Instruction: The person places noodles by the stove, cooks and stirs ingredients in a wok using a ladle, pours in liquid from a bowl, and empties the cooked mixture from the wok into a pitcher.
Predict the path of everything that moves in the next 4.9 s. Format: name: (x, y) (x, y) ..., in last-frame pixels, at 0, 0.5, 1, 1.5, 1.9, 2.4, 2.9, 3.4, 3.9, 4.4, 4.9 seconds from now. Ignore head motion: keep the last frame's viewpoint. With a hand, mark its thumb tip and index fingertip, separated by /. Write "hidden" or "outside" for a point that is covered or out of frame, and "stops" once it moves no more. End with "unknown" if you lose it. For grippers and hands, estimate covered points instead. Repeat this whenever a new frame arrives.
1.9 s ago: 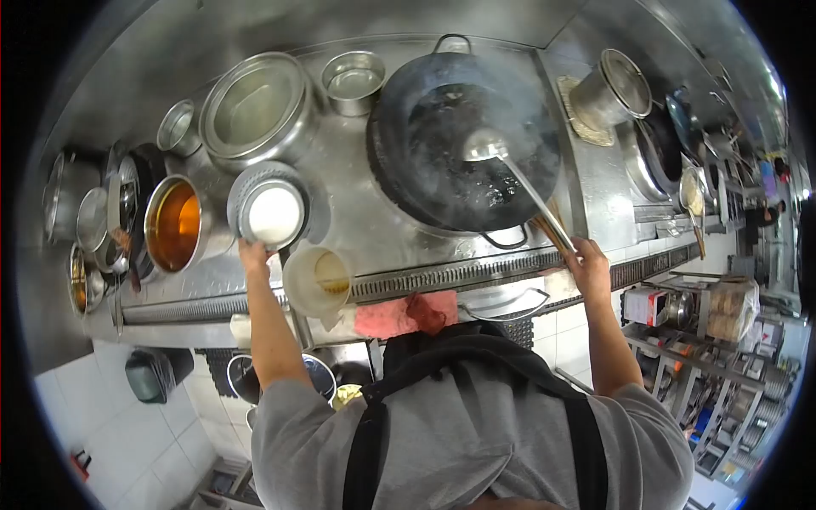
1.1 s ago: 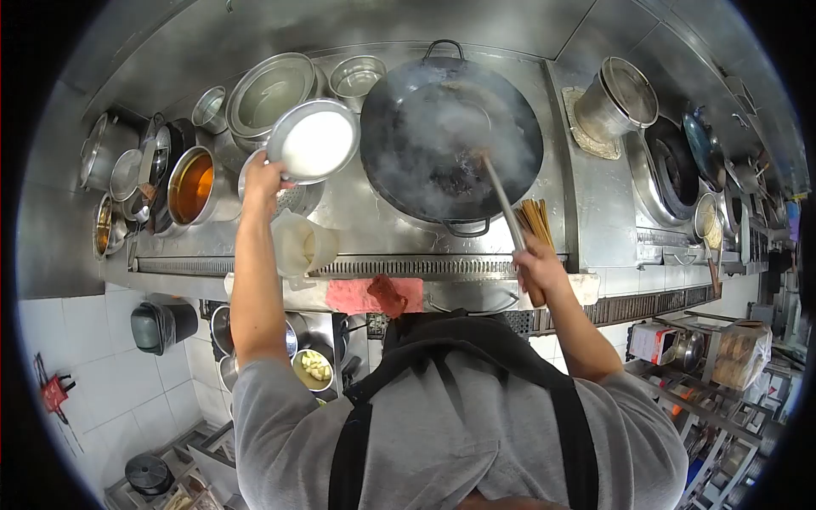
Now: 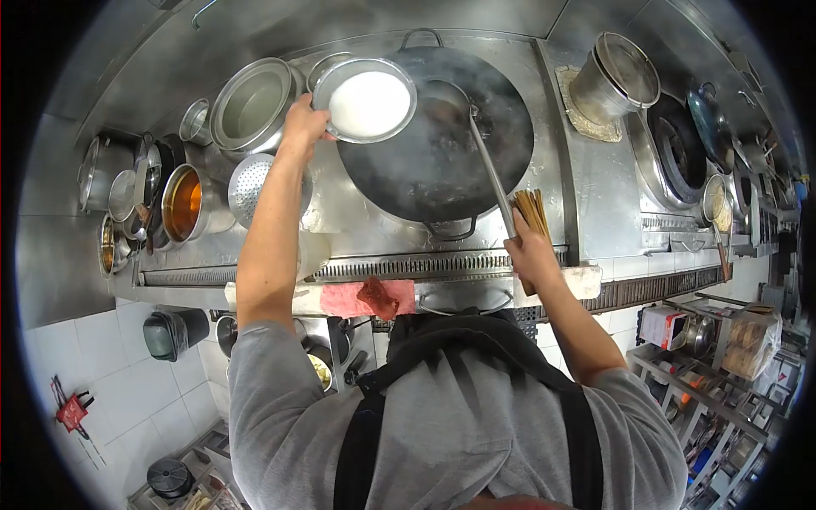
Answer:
small steel bowl of white slurry: (365, 101) (377, 86) (384, 80) (391, 75) (392, 74) (397, 71) stops
left hand: (328, 114)/(316, 97) (340, 98)/(326, 82) (349, 89)/(331, 72) (360, 84)/(340, 69) (357, 81)/(339, 64) (363, 78)/(352, 62) stops
right hand: (506, 244)/(511, 217) (513, 249)/(516, 219) (511, 247)/(519, 214) (511, 246)/(517, 213) (516, 240)/(521, 205) (517, 238)/(522, 203) (515, 232)/(521, 196) (522, 237)/(526, 200) (518, 241)/(522, 207) (518, 247)/(520, 220) (520, 244)/(523, 214)

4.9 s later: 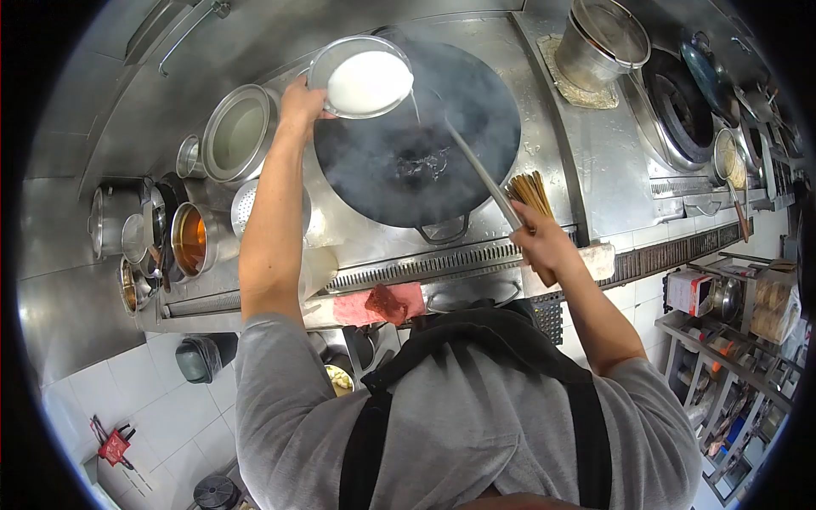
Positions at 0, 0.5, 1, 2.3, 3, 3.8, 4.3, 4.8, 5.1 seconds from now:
left hand: (327, 93)/(308, 77) (328, 92)/(306, 76) (329, 92)/(316, 76) (331, 93)/(314, 77) (332, 93)/(310, 77) (332, 91)/(318, 77) stops

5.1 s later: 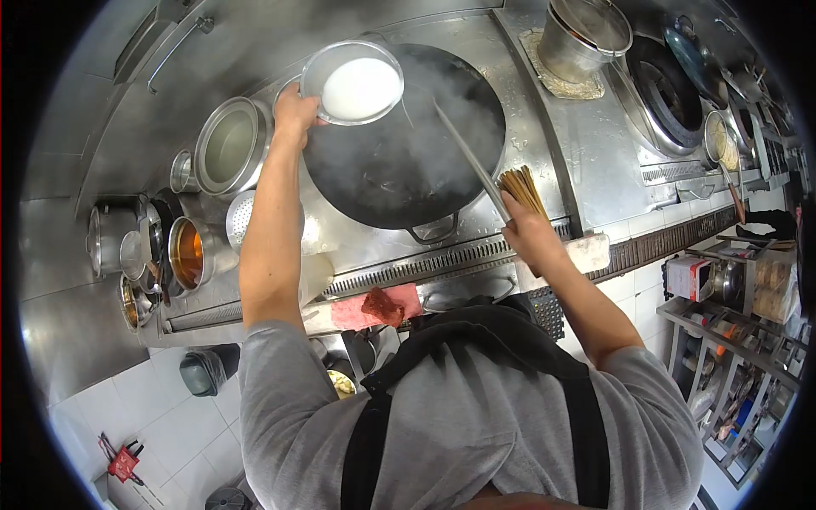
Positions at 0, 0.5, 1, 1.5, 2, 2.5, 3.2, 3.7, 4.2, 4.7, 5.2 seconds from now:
long steel ladle with wooden grip: (469, 156) (474, 174) (473, 167) (472, 157) (478, 168) (479, 174) (470, 161) (476, 176) (469, 172) (467, 155) (471, 168)

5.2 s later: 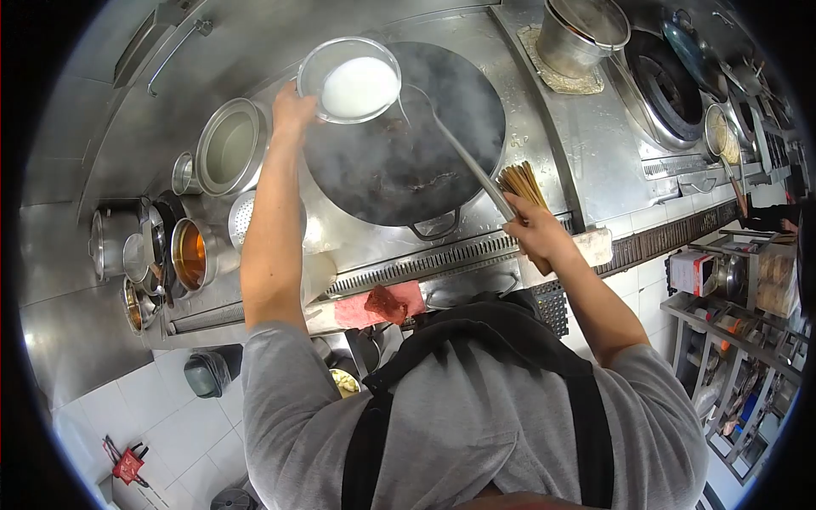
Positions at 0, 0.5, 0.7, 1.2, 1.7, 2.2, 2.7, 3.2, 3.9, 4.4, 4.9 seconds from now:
small steel bowl of white slurry: (349, 80) (350, 80) (351, 79) (349, 78) (349, 77) (350, 77) (349, 76) (350, 76) (331, 92) (239, 190) (250, 240)
long steel ladle with wooden grip: (472, 163) (474, 167) (471, 149) (473, 164) (469, 164) (467, 151) (470, 163) (467, 168) (464, 156) (442, 170) (419, 169)
left hand: (314, 100)/(304, 83) (313, 97)/(303, 81) (316, 97)/(307, 81) (313, 97)/(304, 82) (313, 95)/(304, 80) (316, 94)/(303, 78) (313, 94)/(301, 79) (314, 94)/(303, 79) (303, 119)/(304, 114) (231, 215)/(230, 208) (252, 261)/(244, 257)
right hand: (510, 234)/(506, 206) (508, 238)/(508, 203) (504, 231)/(505, 195) (508, 231)/(508, 204) (505, 233)/(503, 199) (501, 221)/(499, 186) (504, 229)/(502, 196) (507, 229)/(503, 194) (497, 225)/(500, 195) (472, 242)/(474, 205) (446, 237)/(455, 207)

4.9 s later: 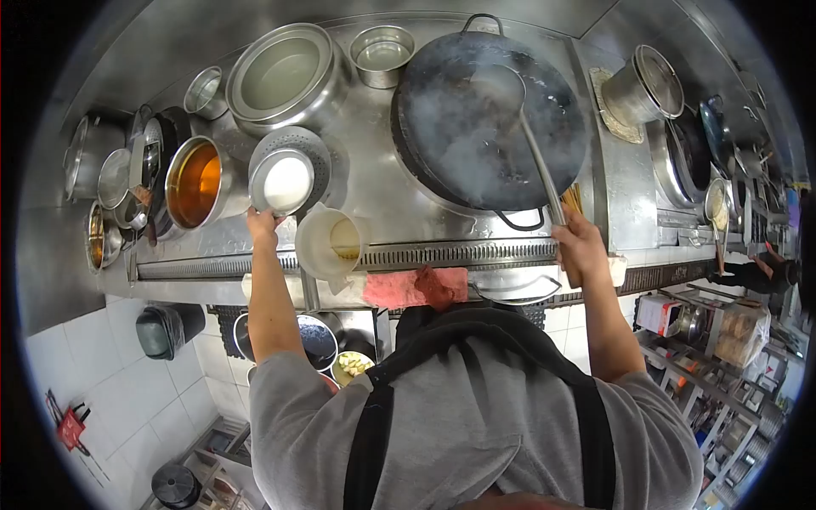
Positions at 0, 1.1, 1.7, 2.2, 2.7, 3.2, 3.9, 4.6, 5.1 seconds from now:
long steel ladle with wooden grip: (539, 162) (565, 170) (621, 185) (575, 173) (585, 204) (598, 167) (563, 178) (586, 211) (591, 170)
large black two-handled wok: (493, 121) (493, 121) (493, 121) (496, 119) (499, 123) (496, 120) (503, 126) (505, 126) (509, 131)
small dark red rag: (435, 288) (432, 288) (483, 265) (503, 215) (505, 220) (491, 208) (505, 218) stops
left hand: (274, 208)/(261, 202) (447, 287)/(423, 280) (484, 251)/(479, 243) (514, 208)/(511, 204) (514, 218)/(513, 214) (495, 203)/(494, 199) (508, 211)/(507, 208) stops
right hand: (555, 230)/(557, 206) (601, 230)/(598, 206) (661, 230)/(657, 207) (598, 231)/(598, 209) (626, 265)/(625, 240) (620, 227)/(620, 209) (583, 234)/(584, 215) (620, 270)/(619, 244) (608, 223)/(607, 205)

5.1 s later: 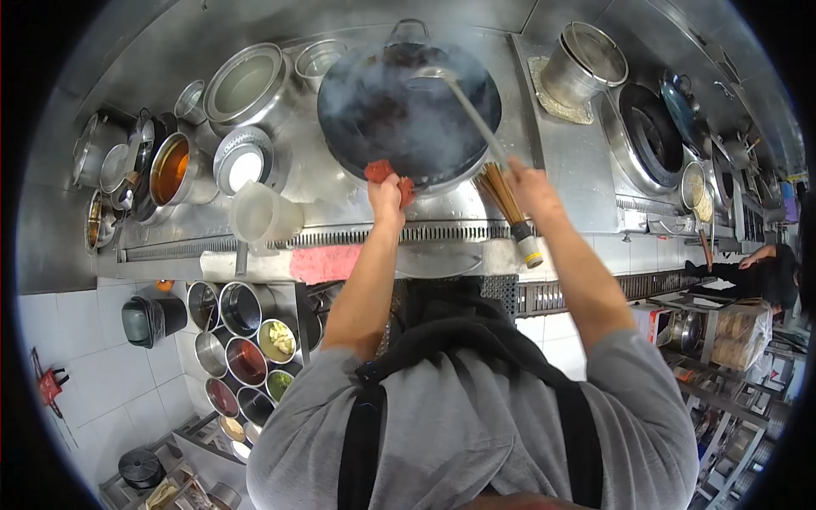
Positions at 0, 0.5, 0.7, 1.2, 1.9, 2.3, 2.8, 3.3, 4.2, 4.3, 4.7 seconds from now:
long steel ladle with wooden grip: (479, 124) (469, 169) (447, 144) (516, 154) (463, 113) (478, 153) (493, 148) (517, 116) (513, 156) stops
small dark red rag: (389, 180) (399, 181) (397, 178) (397, 180) (338, 260) stops
left hand: (396, 176)/(394, 172) (407, 177)/(400, 169) (408, 179)/(401, 170) (406, 179)/(396, 170) (349, 257)/(328, 252) (345, 293)/(323, 298) (470, 273)/(474, 271) (483, 263)/(486, 260) stops
right hand: (508, 175)/(510, 159) (521, 230)/(519, 201) (480, 200)/(481, 178) (561, 209)/(561, 184) (494, 165)/(497, 144) (495, 201)/(487, 194) (542, 192)/(523, 184) (566, 190)/(554, 155) (571, 214)/(561, 184) stops

